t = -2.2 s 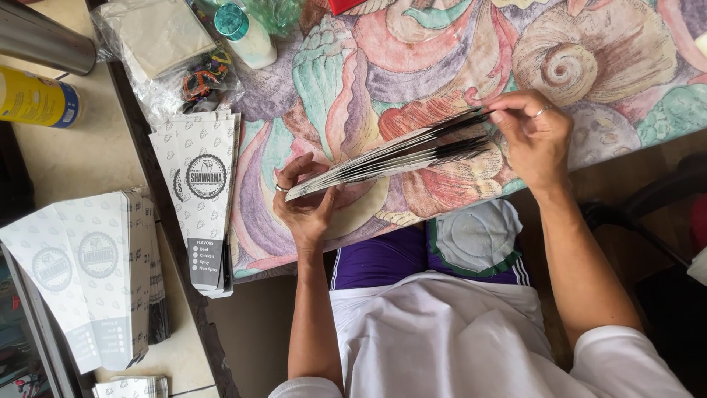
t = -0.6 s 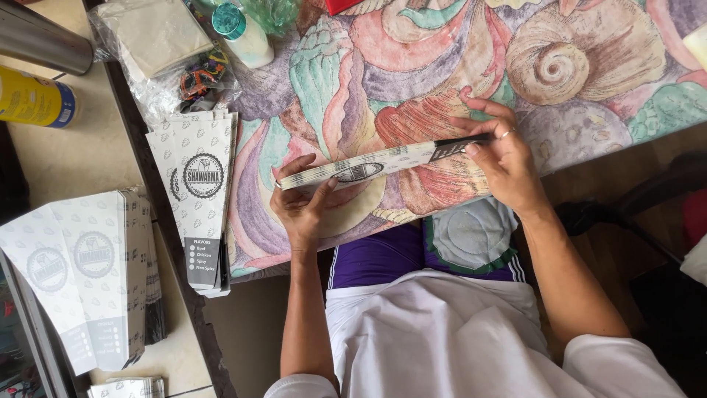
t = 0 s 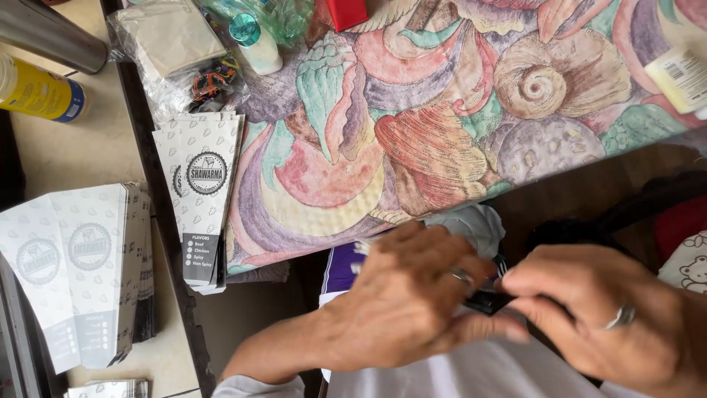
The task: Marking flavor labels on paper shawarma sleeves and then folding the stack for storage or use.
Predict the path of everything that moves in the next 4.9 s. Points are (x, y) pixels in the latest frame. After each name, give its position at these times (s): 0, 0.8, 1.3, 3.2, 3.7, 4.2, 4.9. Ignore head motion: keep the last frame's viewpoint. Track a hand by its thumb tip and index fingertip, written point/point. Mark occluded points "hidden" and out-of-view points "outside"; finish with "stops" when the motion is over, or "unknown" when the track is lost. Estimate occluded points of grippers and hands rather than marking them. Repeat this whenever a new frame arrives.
bunch of paper shawarma sleeves: (477, 298) (501, 386) (486, 302) (454, 60) hidden hidden hidden
paper shawarma sleeve: (205, 195) (205, 195) (205, 195) (205, 195) (210, 185) (310, 158) (383, 125)
paper shawarma sleeve: hidden hidden hidden hidden hidden (264, 144) (299, 165)
left hand: (523, 338)/(486, 275) (484, 380)/(511, 373) (474, 320)/(472, 303) (274, 165)/(258, 145) (213, 196)/(196, 174) (333, 167)/(298, 146) (361, 195)/(364, 184)
right hand: (512, 299)/(509, 274) (506, 387)/(530, 373) (517, 327)/(491, 265) (511, 80)/(521, 61) unknown

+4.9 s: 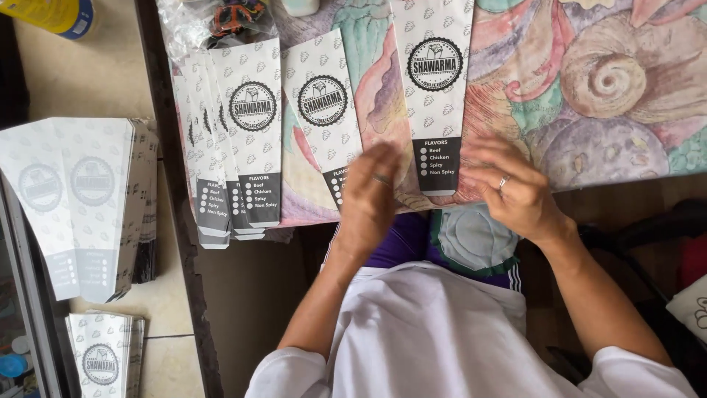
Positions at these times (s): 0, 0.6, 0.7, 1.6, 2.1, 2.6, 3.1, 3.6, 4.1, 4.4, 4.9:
paper shawarma sleeve: (434, 91) (437, 104) (438, 104) (440, 103) (548, 81) (548, 81) (548, 81) (570, 67) (690, 67) (689, 70) (646, 81)
paper shawarma sleeve: (327, 119) (327, 119) (327, 119) (327, 119) (425, 98) (426, 103) (425, 104) (448, 91) (596, 64) (602, 65) (584, 82)
left hand: (393, 167)/(399, 155) (444, 203)/(442, 198) (444, 201)/(442, 198) (391, 198)/(408, 183) (434, 178)/(439, 160) (435, 206)/(433, 199) (427, 195)/(429, 191) (441, 193)/(460, 163) (559, 168)/(585, 141) (562, 169)/(589, 143) (245, 185)/(241, 134)
right hand: (458, 178)/(456, 172) (453, 199)/(456, 197) (453, 197)/(456, 197) (452, 190)/(447, 178) (509, 174)/(509, 172) (443, 200)/(445, 198) (444, 190)/(449, 192) (550, 161)/(547, 148) (658, 149)/(650, 138) (655, 152)/(650, 140) (663, 169)/(664, 157)

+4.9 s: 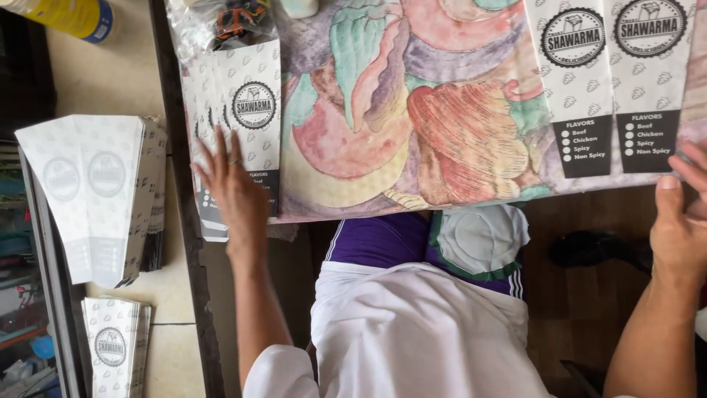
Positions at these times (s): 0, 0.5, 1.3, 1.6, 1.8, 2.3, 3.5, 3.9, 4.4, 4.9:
paper shawarma sleeve: (254, 128) (394, 112) (441, 96) (440, 96) (440, 96) (452, 89) (527, 82) (528, 91) stops
paper shawarma sleeve: hidden (355, 118) (378, 111) (378, 111) (378, 111) (378, 111) (418, 103) (436, 100) stops
paper shawarma sleeve: hidden (325, 121) (354, 114) stops
left hand: (247, 181)/(244, 131) (395, 169)/(366, 131) (447, 202)/(445, 193) (446, 194)/(442, 191) (443, 187)/(440, 187) (452, 186)/(465, 175) (422, 175)/(433, 149) (438, 199)/(437, 191) (441, 195)/(438, 193) (442, 193)/(435, 189)
right hand: (671, 174)/(673, 162) (441, 192)/(430, 177) (452, 197)/(455, 191) (454, 190)/(458, 190) (454, 186)/(463, 187) (537, 166)/(533, 159) (511, 174)/(513, 162) (442, 200)/(445, 190) (446, 191)/(451, 194) (450, 188)/(456, 189)

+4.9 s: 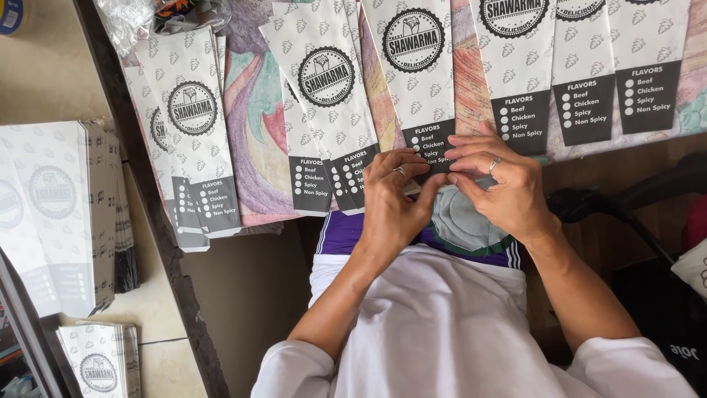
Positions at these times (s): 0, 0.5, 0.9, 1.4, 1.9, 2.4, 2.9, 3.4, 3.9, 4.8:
paper shawarma sleeve: (419, 74) (419, 70) (462, 57) (462, 60) (460, 61) stops
paper shawarma sleeve: (333, 104) (333, 104) (333, 104) (344, 100) (399, 73) (400, 77) (399, 76) (400, 73) (400, 73) (396, 82)
paper shawarma sleeve: hidden hidden hidden hidden (331, 105) (331, 105) (331, 105) (331, 105) (331, 105) (345, 92)
paper shawarma sleeve: (299, 124) (299, 124) (299, 124) (299, 124) (299, 124) (299, 124) (299, 124) (299, 124) (299, 124) (302, 105)
left hand: (435, 177)/(428, 173) (423, 179)/(431, 157) (451, 166)/(472, 137) (375, 161)/(379, 135) (430, 144)/(433, 113) (429, 187)/(422, 178) (424, 183)/(420, 181) (419, 175)/(413, 181) (423, 175)/(414, 168) (370, 168)/(351, 136)
right hand: (444, 171)/(451, 172) (477, 162)/(469, 155) (532, 143)/(532, 132) (490, 159)/(491, 144) (468, 166)/(465, 149) (431, 184)/(435, 179) (431, 176)/(439, 179) (431, 172)/(441, 175) (431, 168)/(440, 171) (435, 174)/(430, 170)

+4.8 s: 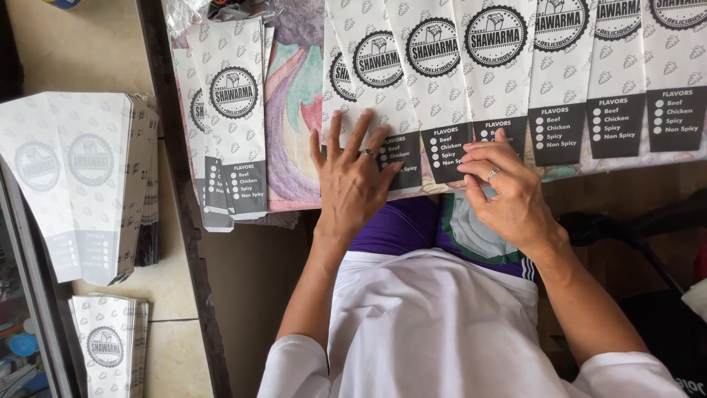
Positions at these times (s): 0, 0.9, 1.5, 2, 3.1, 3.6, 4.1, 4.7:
paper shawarma sleeve: (341, 97) (323, 107) (323, 107) (323, 107) (323, 107) (323, 107) (335, 91) (335, 94)
left hand: (401, 163)/(387, 130) (365, 167)/(357, 149) (397, 193)/(397, 185) (397, 184)/(393, 185) (394, 183)/(403, 158) (387, 183)/(402, 157) (360, 161)/(358, 131) (357, 199)/(351, 187)
right hand: (465, 173)/(461, 168) (401, 186)/(394, 173) (404, 190)/(409, 186) (402, 181)/(411, 182) (466, 158)/(460, 144) (445, 172)/(443, 152) (402, 180)/(399, 161) (360, 199)/(364, 188)

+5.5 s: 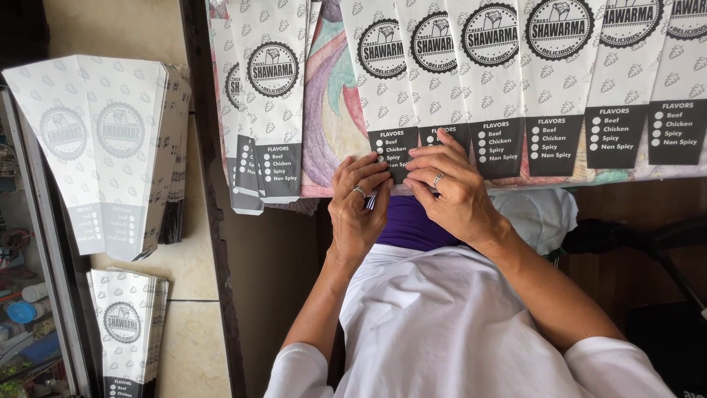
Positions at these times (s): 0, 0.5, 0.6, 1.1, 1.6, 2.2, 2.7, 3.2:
paper shawarma sleeve: (274, 98) (274, 98) (274, 98) (335, 89) (339, 91) (339, 94) (337, 88) (336, 86)
left hand: (393, 178)/(390, 176) (375, 177)/(384, 170) (348, 171)/(363, 158) (348, 168)/(354, 130) (347, 170)/(345, 157) (347, 199)/(343, 187) (343, 193)/(343, 183) (338, 183)/(339, 175)
right hand: (403, 175)/(410, 177) (410, 175)/(410, 176) (410, 176)/(409, 175) (414, 176)/(399, 171) (414, 178)/(397, 176) (357, 198)/(359, 186) (353, 191)/(358, 189) (358, 181)/(365, 184)

